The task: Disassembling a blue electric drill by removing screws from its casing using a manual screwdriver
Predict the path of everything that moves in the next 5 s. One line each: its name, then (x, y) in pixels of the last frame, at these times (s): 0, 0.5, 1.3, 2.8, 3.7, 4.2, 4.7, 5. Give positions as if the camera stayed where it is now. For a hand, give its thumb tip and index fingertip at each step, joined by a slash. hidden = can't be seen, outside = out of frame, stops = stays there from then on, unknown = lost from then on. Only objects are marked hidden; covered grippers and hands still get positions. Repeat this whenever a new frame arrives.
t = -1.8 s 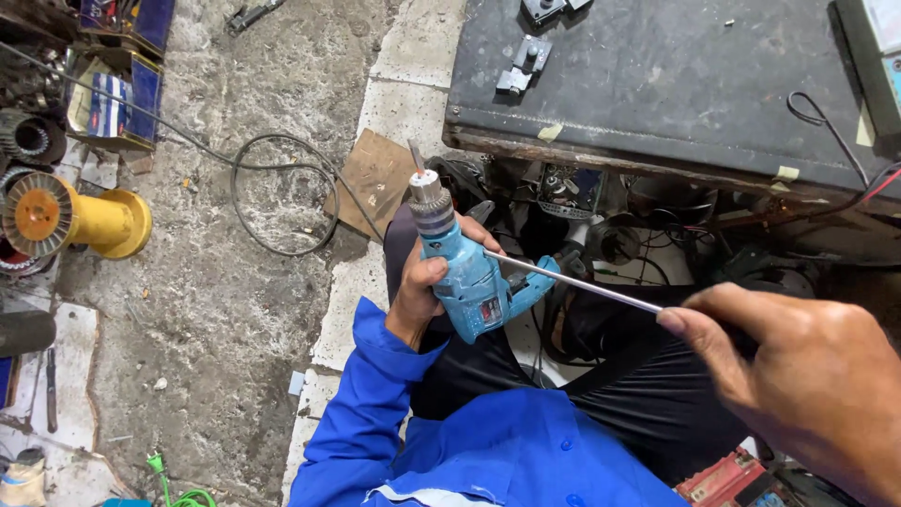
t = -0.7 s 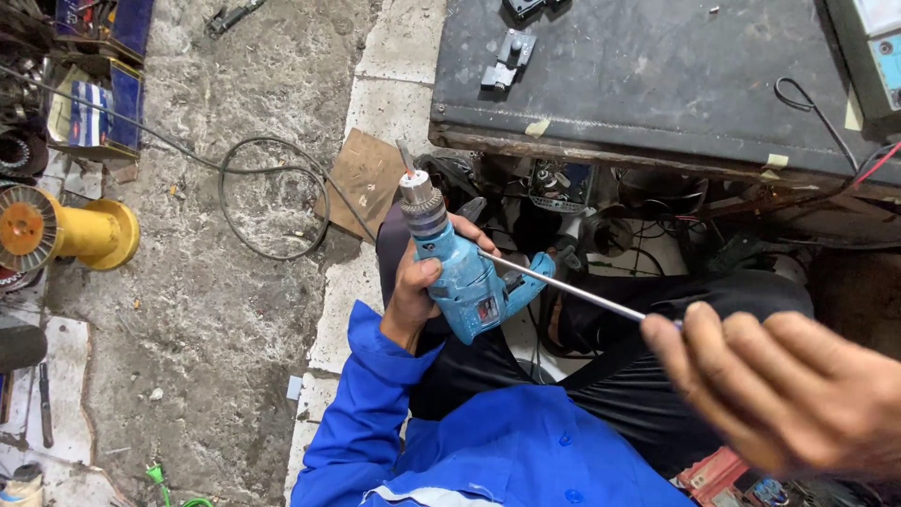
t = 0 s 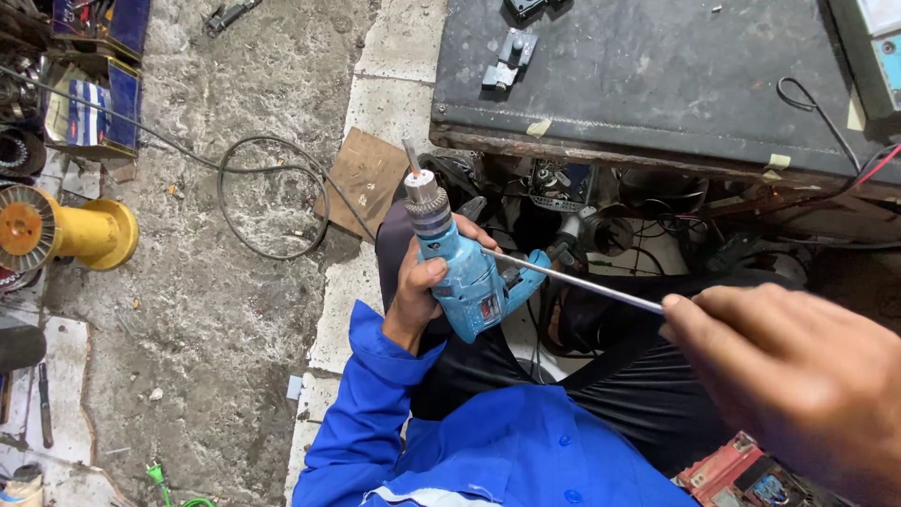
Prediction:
blue electric drill: (465, 279) (465, 281) (469, 279) (467, 276) (467, 276) (469, 281) (429, 274) (435, 263)
long screwdriver with blue and yellow handle: (655, 307) (641, 307) (651, 317) (645, 308) (661, 286) (653, 302) (665, 204) (542, 231)
left hand: (445, 267)/(477, 236) (451, 270)/(482, 241) (451, 267)/(483, 237) (445, 264)/(475, 236) (446, 261)/(478, 234) (451, 269)/(480, 238) (365, 244)/(426, 226) (369, 210)/(443, 210)
right hand: (689, 349)/(669, 310) (657, 344)/(667, 304) (671, 358)/(670, 325) (669, 355)/(669, 319) (682, 336)/(664, 301) (656, 338)/(660, 306) (736, 303)/(682, 239) (533, 356)/(558, 258)

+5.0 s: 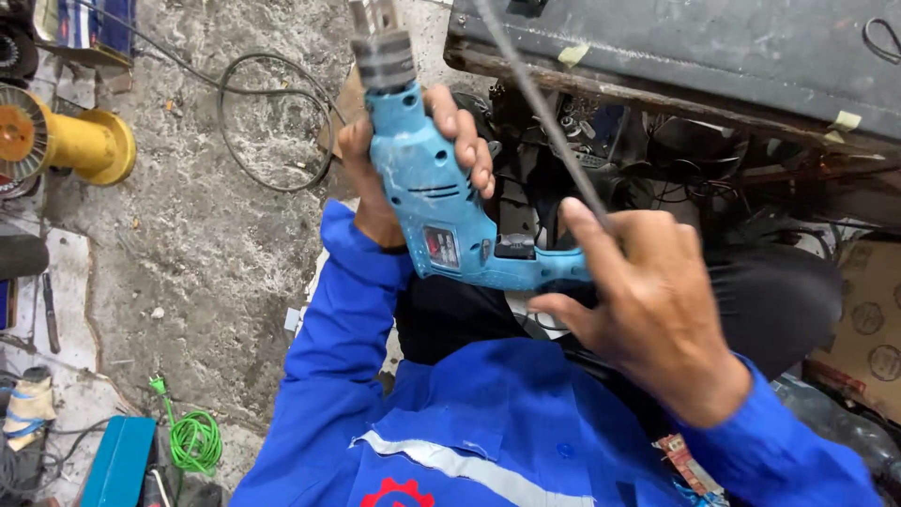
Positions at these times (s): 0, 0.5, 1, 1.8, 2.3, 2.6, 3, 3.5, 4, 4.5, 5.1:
blue electric drill: (434, 194) (421, 180) (414, 175) (427, 189) (419, 182) (420, 180) (425, 180) (430, 175) (443, 157) (444, 145) (448, 147)
long screwdriver with blue and yellow handle: (566, 155) outside (804, 9) stops
left hand: (361, 122)/(448, 132) (351, 70)/(460, 115) (351, 132)/(452, 150) (362, 199)/(476, 202) (367, 200)/(475, 199) (369, 187)/(475, 187) (377, 181)/(475, 179) (377, 154)/(470, 153) (378, 53)/(478, 87) (371, 40)/(468, 68) (380, 49)/(471, 72)
right hand: (533, 308)/(574, 204) (775, 63)/(794, 17) (683, 95)/(686, 71) (505, 252)/(501, 242) (493, 258)/(503, 234) (492, 258)/(501, 242) (498, 260)/(499, 235) (506, 266)/(498, 222) (501, 272)/(507, 216) (507, 257)/(519, 193) (509, 246)/(517, 187)

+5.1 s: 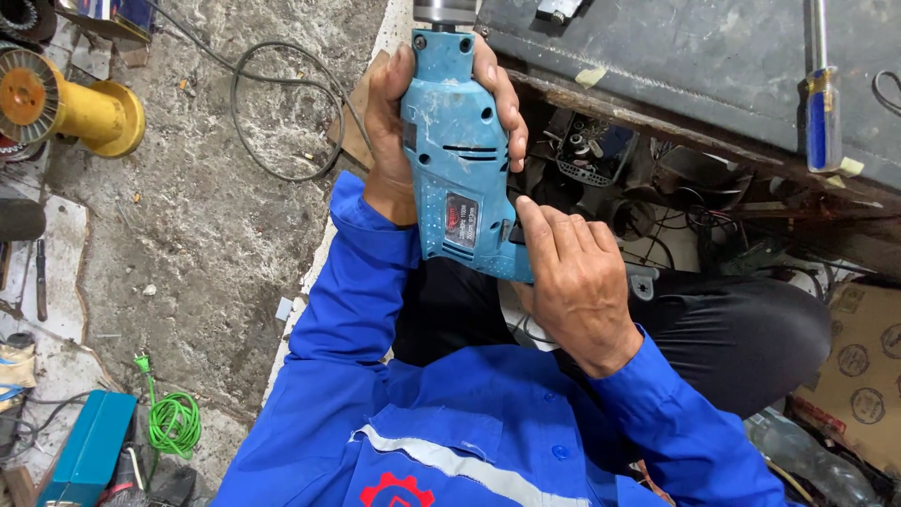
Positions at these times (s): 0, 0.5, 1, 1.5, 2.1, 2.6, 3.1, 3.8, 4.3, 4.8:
blue electric drill: (459, 155) (455, 159) (460, 159) (461, 156) (430, 174) (442, 202) (464, 210) stops
long screwdriver with blue and yellow handle: (819, 58) (819, 58) (819, 58) (819, 58) (819, 46) (777, 116) (665, 243) (693, 252) (679, 222) (688, 209)
left hand: (403, 54)/(489, 84) (401, 62)/(486, 88) (404, 66)/(487, 90) (404, 65)/(487, 88) (373, 93)/(455, 106) (398, 118)/(469, 148) (441, 135)/(498, 155) (466, 146)/(502, 156) (441, 123)/(500, 160) (436, 128)/(495, 158)
right hand: (510, 257)/(523, 200) (509, 259)/(522, 198) (520, 249)/(520, 210) (504, 255)/(521, 195) (800, 118)/(842, 87) (833, 235)/(818, 195) (722, 287)/(731, 248) (741, 311)/(772, 246) (726, 262)/(747, 231) (731, 249)/(762, 225)

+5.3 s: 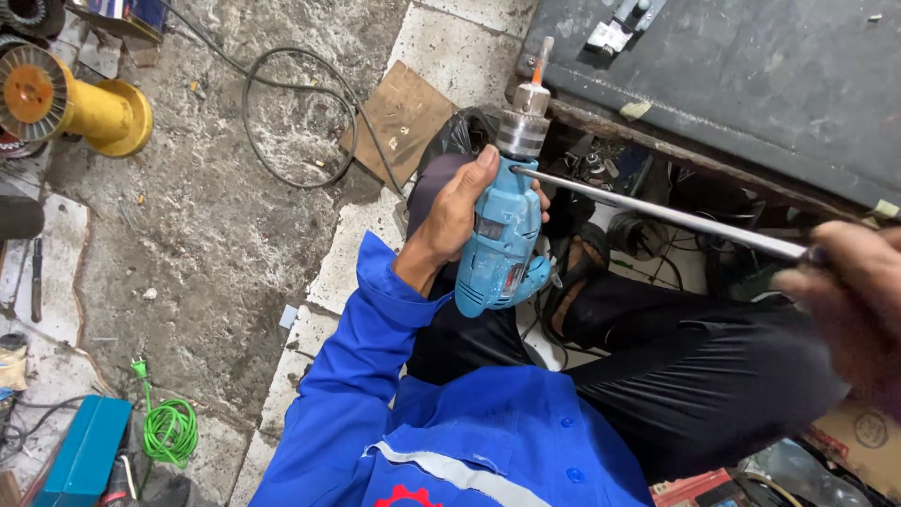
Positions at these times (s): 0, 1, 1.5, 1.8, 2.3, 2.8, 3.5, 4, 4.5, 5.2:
long screwdriver with blue and yellow handle: (739, 235) (735, 258) (731, 271) (730, 278) (736, 272) (741, 268) (740, 277) (722, 270) (731, 275) (720, 274)
left hand: (491, 150)/(538, 190) (505, 167)/(537, 188) (493, 158)/(542, 210) (484, 156)/(541, 174) (499, 165)/(535, 195) (502, 168)/(535, 197) (504, 169)/(542, 191) (538, 236)/(539, 211) (536, 231)/(536, 210) (538, 228)/(539, 208)
right hand: (788, 270)/(818, 277) (749, 308)/(802, 249) unknown

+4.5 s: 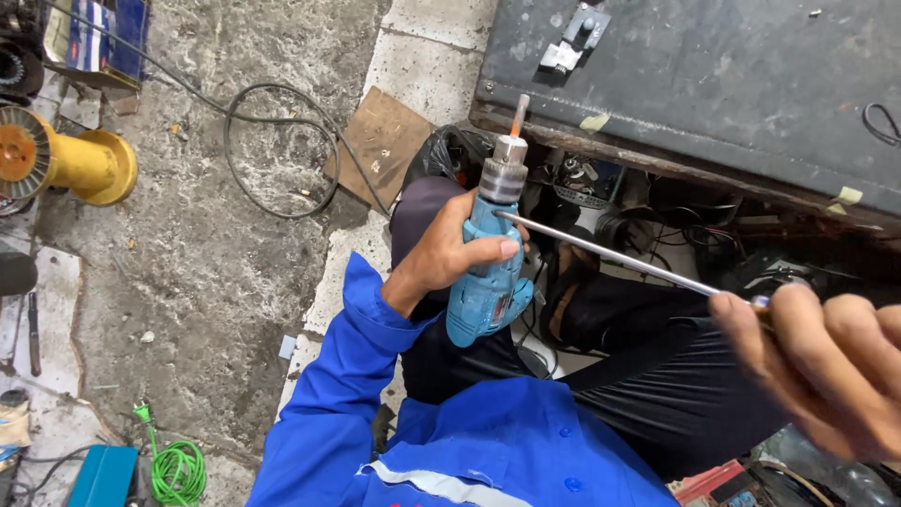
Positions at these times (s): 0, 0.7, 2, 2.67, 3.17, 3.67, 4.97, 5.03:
blue electric drill: (486, 270) (489, 269) (477, 207) (457, 227) (480, 208) (709, 86) (742, 49) (740, 51)
long screwdriver with blue and yellow handle: (690, 284) (679, 284) (631, 236) (674, 316) (709, 294) outside outside outside
left hand: (516, 248)/(516, 226) (517, 245)/(518, 224) (378, 124)/(520, 117) (408, 193)/(468, 165) (431, 167)/(502, 139) outside (817, 19)/outside (814, 19)/outside
right hand: (790, 332)/(726, 292) (741, 320)/(706, 290) (609, 330)/(631, 304) (723, 365)/(718, 323) (761, 351)/(764, 312) outside outside outside

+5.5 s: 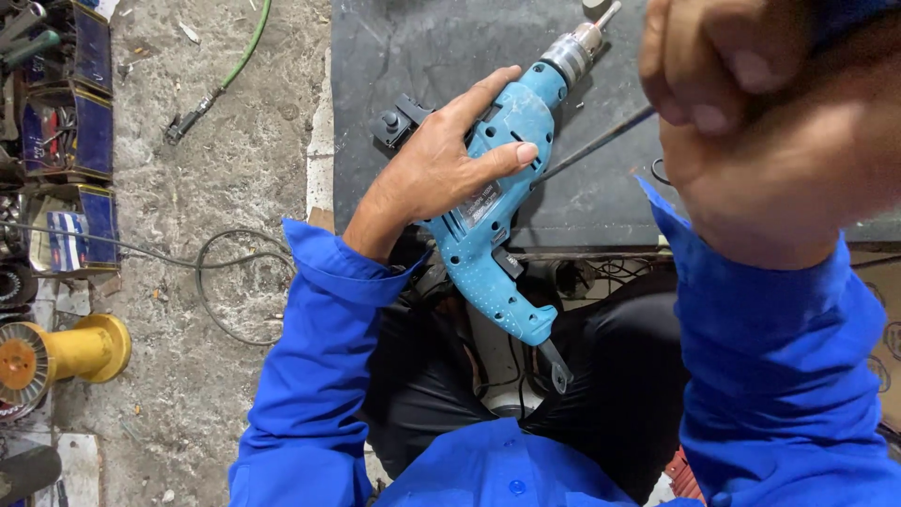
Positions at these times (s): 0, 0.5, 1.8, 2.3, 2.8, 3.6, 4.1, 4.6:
long screwdriver with blue and yellow handle: (648, 113) (654, 150) hidden (565, 264) (573, 271) (577, 257) (567, 285) (558, 311)
left hand: (529, 150)/(515, 68) (530, 149)/(517, 70) (528, 161)/(510, 78) (529, 160)/(510, 81) (531, 152)/(511, 93) (529, 158)/(511, 120) (531, 156)/(503, 83) (529, 153)/(514, 89)
right hand: outside/(775, 73) (889, 170)/(868, 195) unknown

